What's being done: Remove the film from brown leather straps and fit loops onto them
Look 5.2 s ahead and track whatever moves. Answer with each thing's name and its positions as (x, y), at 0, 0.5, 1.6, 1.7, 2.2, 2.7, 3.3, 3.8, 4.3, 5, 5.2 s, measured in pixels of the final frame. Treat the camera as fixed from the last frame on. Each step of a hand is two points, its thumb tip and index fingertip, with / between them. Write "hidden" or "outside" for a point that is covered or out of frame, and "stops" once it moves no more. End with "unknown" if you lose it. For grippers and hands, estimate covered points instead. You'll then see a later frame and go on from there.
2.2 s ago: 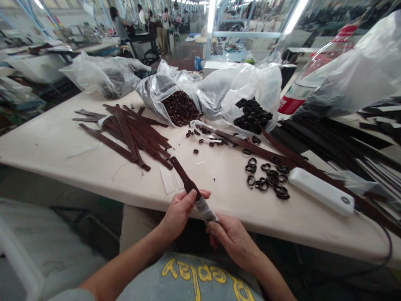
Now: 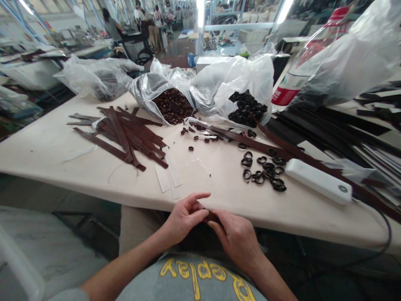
brown leather strap in a clear film sleeve: (211, 217) (214, 220) (219, 218) (219, 214) (241, 195) (230, 193) (230, 200) (223, 205) (221, 206) (220, 211) (220, 211)
small dark brown leather loop: (190, 149) (190, 149) (190, 149) (190, 149) (193, 147) (219, 186) (218, 192) (219, 202) (219, 204) (215, 203) (214, 203)
left hand: (210, 212)/(210, 196) (209, 225)/(217, 219) (218, 220)/(221, 222) (218, 218)/(221, 218) (191, 149)/(196, 149) (219, 184)/(219, 185) (218, 192)/(219, 189) (220, 197)/(222, 196) (218, 204)/(219, 202) (214, 200)/(215, 198) (212, 201)/(213, 199)
right hand: (211, 220)/(210, 218) (216, 226)/(214, 230) (220, 225)/(224, 237) (222, 220)/(224, 231) (240, 198)/(241, 209) (229, 196)/(229, 208) (229, 204)/(228, 215) (223, 209)/(220, 216) (220, 211)/(211, 214) (223, 218)/(215, 225) (228, 214)/(217, 227)

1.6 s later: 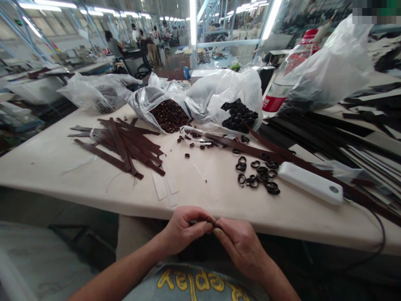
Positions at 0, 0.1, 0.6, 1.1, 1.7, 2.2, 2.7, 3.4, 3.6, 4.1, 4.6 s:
brown leather strap in a clear film sleeve: (213, 223) (213, 219) (235, 199) (223, 197) (224, 204) (217, 210) (215, 210) (214, 216) (215, 216) (214, 216) (211, 215)
small dark brown leather loop: (187, 156) (187, 156) (188, 154) (212, 191) (211, 197) (212, 206) (212, 209) (209, 208) (208, 208) (207, 209) (214, 219)
left hand: (211, 225)/(215, 227) (212, 223)/(215, 223) (186, 156)/(191, 156) (212, 189)/(213, 190) (211, 197)/(213, 194) (213, 202)/(216, 201) (211, 209)/(213, 207) (208, 205)/(209, 203) (207, 206)/(208, 204) (206, 208)/(207, 205) (215, 220)/(214, 216)
right hand: (214, 229)/(219, 242) (216, 225)/(219, 236) (234, 202)/(236, 213) (223, 201)/(223, 212) (223, 208)/(223, 220) (217, 214)/(215, 221) (214, 215)/(205, 220) (217, 222)/(210, 231) (221, 219)/(213, 233) (219, 221)/(213, 235) (216, 221)/(207, 231)

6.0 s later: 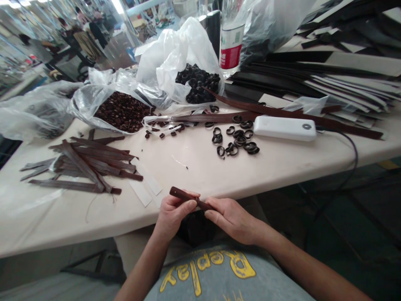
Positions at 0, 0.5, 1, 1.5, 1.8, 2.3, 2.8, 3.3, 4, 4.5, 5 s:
brown leather strap in a clear film sleeve: (200, 203) (200, 202) (200, 202) (201, 205) (198, 204) (181, 199) (167, 205) (160, 213) (151, 217) (156, 210) (156, 203)
small dark brown leather loop: (198, 201) (202, 202) (201, 202) (203, 205) (200, 205) (147, 195) (119, 200) (108, 209) (86, 220) (85, 210) (89, 214)
left hand: (194, 201)/(196, 198) (200, 204)/(202, 200) (200, 205)/(200, 199) (201, 207)/(201, 201) (198, 208)/(200, 201) (142, 194)/(147, 189) (112, 196)/(118, 195) (101, 205)/(107, 203) (173, 222)/(180, 223) (159, 208)/(164, 212) (169, 204)/(175, 207)
right hand: (206, 212)/(205, 218) (201, 209)/(193, 207) (205, 209)/(202, 215) (206, 213)/(206, 216) (201, 213)/(201, 214) (223, 196)/(215, 197) (230, 208)/(225, 209) (227, 222)/(220, 214) (195, 222)/(189, 216) (228, 191)/(226, 192) (213, 208)/(214, 205)

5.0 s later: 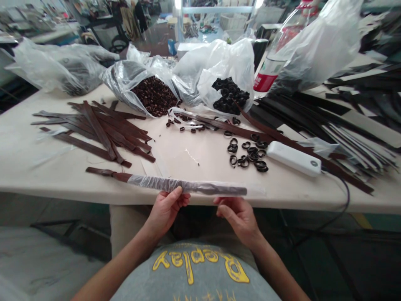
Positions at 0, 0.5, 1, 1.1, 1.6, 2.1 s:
brown leather strap in a clear film sleeve: (169, 185) (193, 209) (204, 195) (192, 191) (191, 175) (199, 184)
small dark brown leather loop: (113, 174) (127, 197) hidden hidden hidden hidden
left hand: (182, 189)/(184, 194) (182, 196)/(188, 186) (209, 200)/(210, 206) (195, 180)/(201, 182) (185, 164)/(189, 162) (190, 168)/(196, 167)
right hand: (219, 205)/(217, 204) (236, 196)/(224, 197) (233, 190)/(220, 184) (211, 196)/(199, 187) (199, 196)/(191, 204) (207, 199)/(203, 211)

